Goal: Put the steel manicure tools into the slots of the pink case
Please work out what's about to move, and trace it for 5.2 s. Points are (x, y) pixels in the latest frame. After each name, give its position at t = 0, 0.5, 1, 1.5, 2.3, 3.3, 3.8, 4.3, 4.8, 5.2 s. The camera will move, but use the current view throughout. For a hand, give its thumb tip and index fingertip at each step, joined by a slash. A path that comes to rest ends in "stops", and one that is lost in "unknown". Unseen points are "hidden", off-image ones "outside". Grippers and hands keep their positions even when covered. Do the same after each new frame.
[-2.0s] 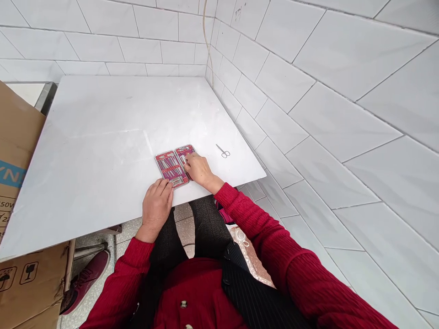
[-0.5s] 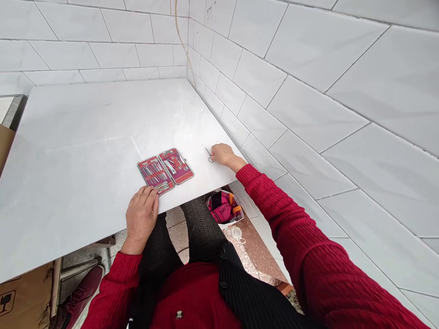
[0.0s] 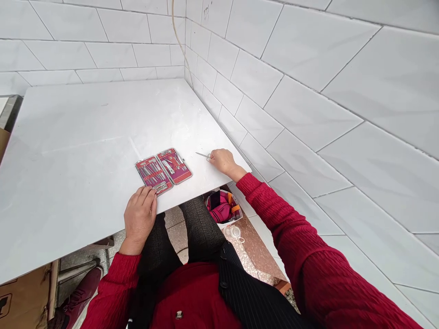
small steel scissors: (204, 155) (204, 158) (188, 175) (183, 176) (175, 172) (179, 173) stops
right hand: (211, 159)/(211, 160) (209, 162)/(211, 162) (194, 179)/(196, 179) (187, 182)/(191, 177) (179, 177)/(183, 176) (188, 184)/(183, 183) (187, 185)/(182, 183) (184, 185)/(180, 184) (165, 190)/(161, 184) (166, 190)/(165, 189)

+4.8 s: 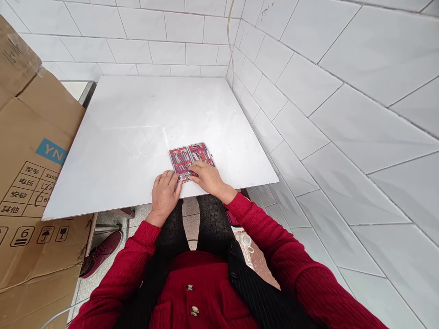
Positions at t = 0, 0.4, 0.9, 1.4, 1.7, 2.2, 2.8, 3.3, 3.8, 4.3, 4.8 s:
large steel nail clipper: (185, 176) (184, 176) (196, 167) (143, 168) stops
thin steel manicure tool: hidden hidden hidden hidden hidden hidden (173, 160) (170, 152) (146, 163) (151, 164) (151, 164)
right hand: (190, 177)/(187, 171) (191, 178)/(190, 176) (201, 170)/(201, 169) (148, 171)/(151, 168) (170, 155)/(174, 155) (178, 157)/(178, 154) (176, 158)/(178, 160) (174, 147)/(175, 152) (151, 159)/(152, 159) (177, 158)/(179, 154) (176, 160)/(176, 155)

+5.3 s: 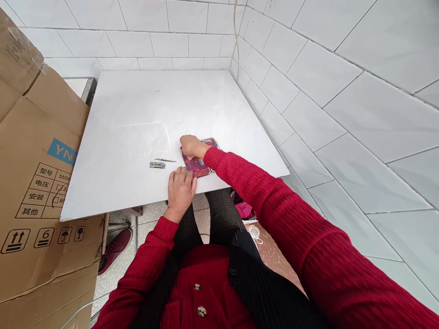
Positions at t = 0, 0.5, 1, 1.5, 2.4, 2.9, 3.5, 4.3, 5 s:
thin steel manicure tool: hidden (187, 156) (186, 151) (178, 154) (162, 159) stops
thin steel manicure tool: hidden hidden hidden hidden hidden hidden (188, 157) (177, 156) (165, 155)
right hand: (189, 156)/(187, 156) (186, 155)/(187, 158) (183, 145)/(184, 149) unknown

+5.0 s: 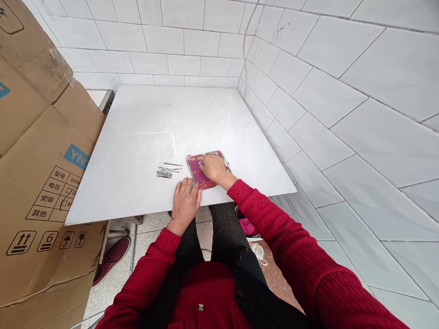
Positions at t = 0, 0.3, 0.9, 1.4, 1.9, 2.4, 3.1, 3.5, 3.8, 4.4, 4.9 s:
thin steel manicure tool: (200, 165) (200, 165) (199, 163) (191, 155) (166, 163) (171, 166) (171, 166) (171, 166) (171, 166) hidden hidden
thin steel manicure tool: hidden hidden hidden hidden hidden (199, 164) (198, 162) (196, 164) (199, 162) (170, 163) (172, 165)
right hand: (201, 165)/(204, 164) (201, 163)/(202, 164) (198, 166)/(202, 169) (191, 157)/(192, 159) (169, 163)/(169, 162) (199, 161)/(200, 162) (198, 164)/(198, 168) (201, 164)/(200, 170) (200, 162)/(200, 168) (173, 162)/(171, 167) (204, 160)/(204, 163)

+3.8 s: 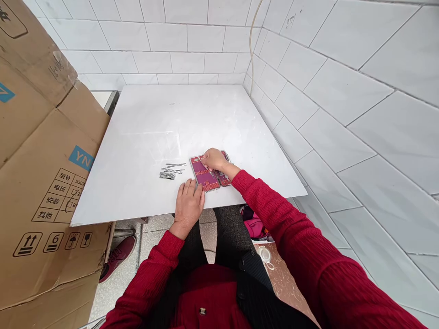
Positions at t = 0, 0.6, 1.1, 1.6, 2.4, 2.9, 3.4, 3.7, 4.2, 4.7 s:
thin steel manicure tool: (202, 163) (172, 164) (175, 166) (175, 166) (175, 166) (175, 166) (175, 166) hidden hidden hidden
flat pointed steel tool: hidden hidden (209, 166) (207, 167) (204, 161) (198, 156) (195, 155) (174, 153) (168, 159) (169, 164)
right hand: (203, 163)/(204, 168) (176, 163)/(174, 168) (207, 161)/(207, 163) (206, 164)/(208, 166) (205, 164)/(205, 162) (200, 159)/(202, 158) (197, 159)/(199, 158) (179, 156)/(179, 154) (172, 158)/(168, 159) (181, 159)/(176, 156)

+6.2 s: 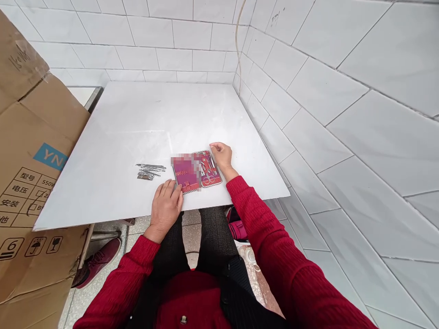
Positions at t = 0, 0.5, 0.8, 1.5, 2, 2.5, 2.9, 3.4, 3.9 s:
small slanted steel nail clipper: (211, 157) (211, 157) (211, 155) (211, 152) (216, 149) (219, 148) (218, 154) stops
medium steel nail clipper: (202, 168) (202, 168) (202, 168) (202, 168) (202, 168) (202, 168) (202, 168) (203, 170) (230, 163)
right hand: (212, 146)/(209, 146) (207, 149)/(205, 148) (204, 156)/(202, 152) (208, 153)/(206, 153) (211, 151)/(211, 150) (224, 151)/(222, 150) (219, 155)/(217, 157) (204, 176)/(207, 179) (232, 169)/(234, 173)

